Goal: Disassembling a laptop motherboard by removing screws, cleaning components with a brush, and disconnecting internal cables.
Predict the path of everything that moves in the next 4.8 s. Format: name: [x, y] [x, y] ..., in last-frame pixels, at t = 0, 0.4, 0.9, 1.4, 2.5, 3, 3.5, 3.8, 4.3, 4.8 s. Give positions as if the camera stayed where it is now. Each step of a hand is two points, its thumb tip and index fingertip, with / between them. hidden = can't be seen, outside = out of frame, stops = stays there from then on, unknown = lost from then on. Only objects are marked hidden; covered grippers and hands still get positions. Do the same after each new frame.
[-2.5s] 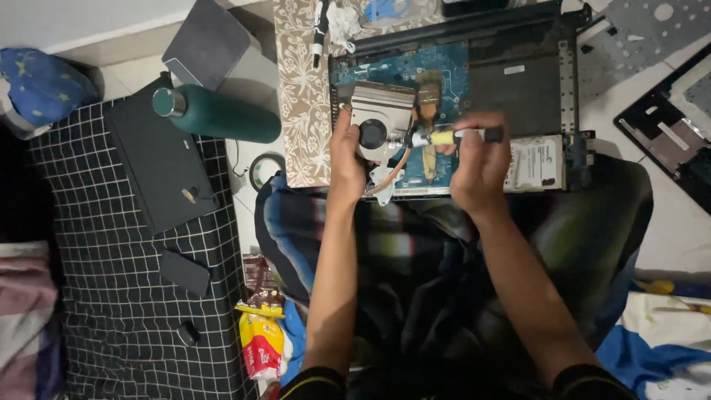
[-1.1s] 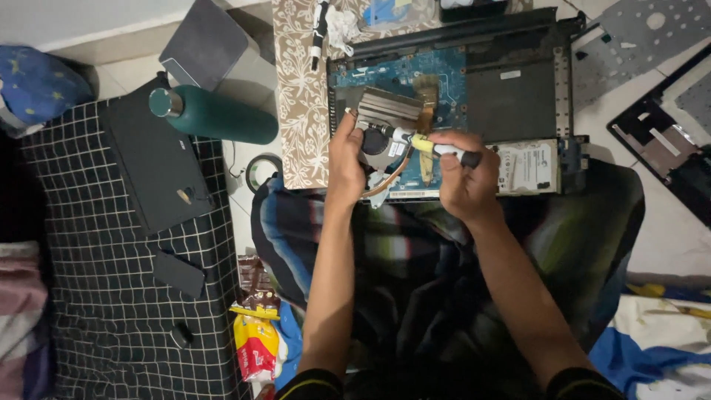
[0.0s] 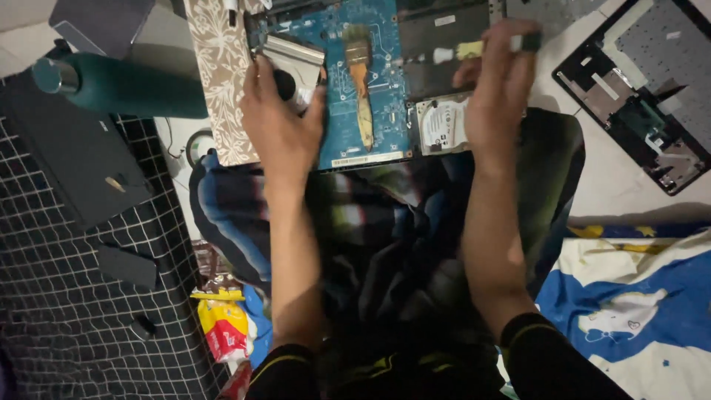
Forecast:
laptop cooling fan with copper heat pipe: [293, 82] [258, 94] stops
screwdriver with yellow band: [471, 50] [472, 50] [462, 51] [400, 38] [369, 51] [361, 45] [360, 46] [357, 45] [353, 45] [343, 52]
wooden-handled paintbrush: [360, 82] [360, 82] [288, 59] [250, 66] stops
left hand: [322, 88]/[262, 58] [356, 86]/[321, 63] [293, 73]/[283, 55] [349, 65]/[362, 48] unknown
right hand: [503, 41]/[485, 38] [502, 43]/[489, 38] [490, 44]/[473, 34] [383, 54]/[390, 42] [376, 68]/[377, 73] [375, 66]/[370, 55] [377, 67]/[373, 57] [365, 66]/[366, 31] [352, 66]/[368, 48] [352, 73]/[366, 60]

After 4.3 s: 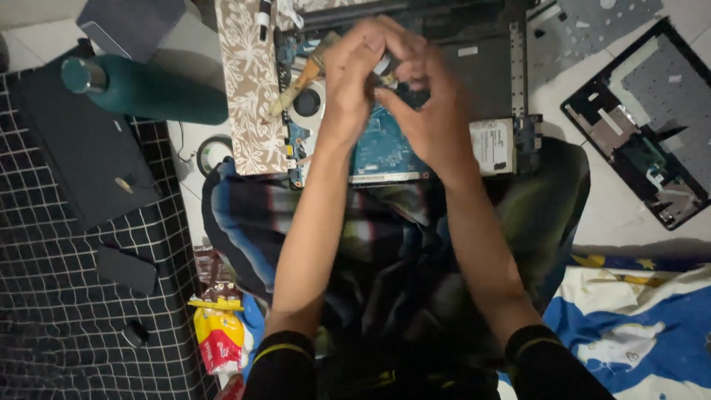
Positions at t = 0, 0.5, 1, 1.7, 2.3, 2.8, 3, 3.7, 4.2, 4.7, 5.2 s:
screwdriver with yellow band: [386, 71] [376, 77] [392, 65] [405, 75] [404, 74] [399, 82] hidden hidden hidden hidden [411, 61]
left hand: [378, 37]/[404, 56] [357, 54]/[415, 48] [397, 48]/[407, 73] [416, 56]/[421, 84] [412, 62]/[429, 87] [403, 60]/[413, 91] [411, 66]/[434, 93] [410, 65]/[432, 90] [409, 62]/[436, 83] [405, 71]/[443, 78] [393, 113]/[393, 75]
right hand: [380, 89]/[397, 74] [378, 96]/[394, 85] [389, 95]/[398, 59] [393, 98]/[407, 65] [399, 95]/[401, 69] [395, 97]/[390, 87] [393, 97]/[409, 39] [395, 93]/[386, 86] [392, 100]/[392, 77] [398, 91]/[403, 100] [409, 81]/[392, 72]

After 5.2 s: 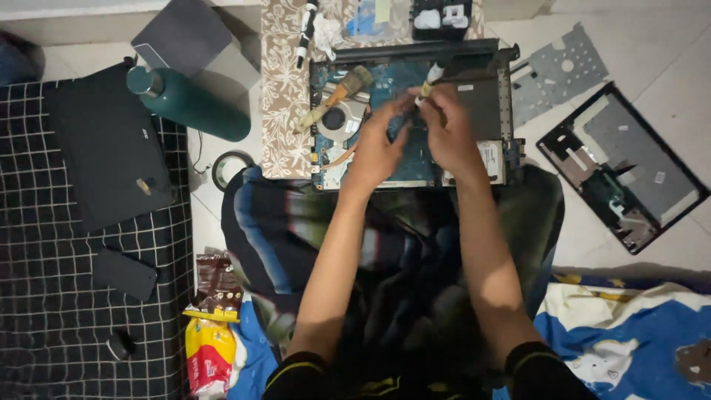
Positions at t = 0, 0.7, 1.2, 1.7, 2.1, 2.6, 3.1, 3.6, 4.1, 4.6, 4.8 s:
screwdriver with yellow band: [427, 87] [443, 87] [457, 80] [460, 79] [443, 84] [443, 76] [453, 65] [431, 68] [435, 75] stops
left hand: [410, 126]/[413, 95] [403, 122]/[411, 107] [406, 123]/[409, 114] [423, 135]/[412, 107] [422, 138]/[414, 113] [426, 108]/[421, 101] [425, 105]/[421, 102] [424, 99]/[420, 96] [427, 103]/[424, 87] [427, 103]/[424, 96] [423, 102]/[428, 93]
right hand: [424, 101]/[410, 94] [415, 106]/[418, 91] [425, 102]/[437, 81] [434, 98]/[441, 81] [431, 95]/[427, 78] [432, 91]/[427, 79] [423, 82]/[424, 90] [428, 87]/[433, 72] [429, 86]/[432, 90] [429, 87]/[431, 79] [424, 92]/[430, 81]

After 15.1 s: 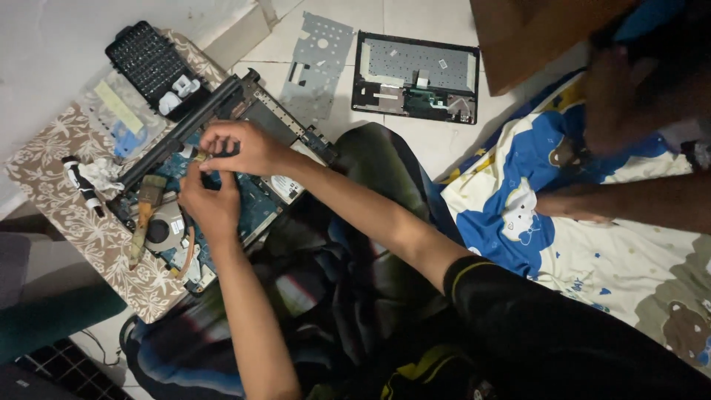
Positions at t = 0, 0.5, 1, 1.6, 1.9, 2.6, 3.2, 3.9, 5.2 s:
screwdriver with yellow band: [200, 158] [200, 156] [198, 153] [200, 154] [199, 154] [203, 155] [204, 156] [205, 158] [202, 141]
left hand: [222, 165]/[215, 173] [222, 166]/[216, 175] [219, 167]/[217, 169] [220, 168]/[217, 173] [219, 166]/[217, 172] [221, 167]/[220, 170] [220, 164]/[222, 174] [219, 162]/[221, 173] [223, 165]/[213, 155]

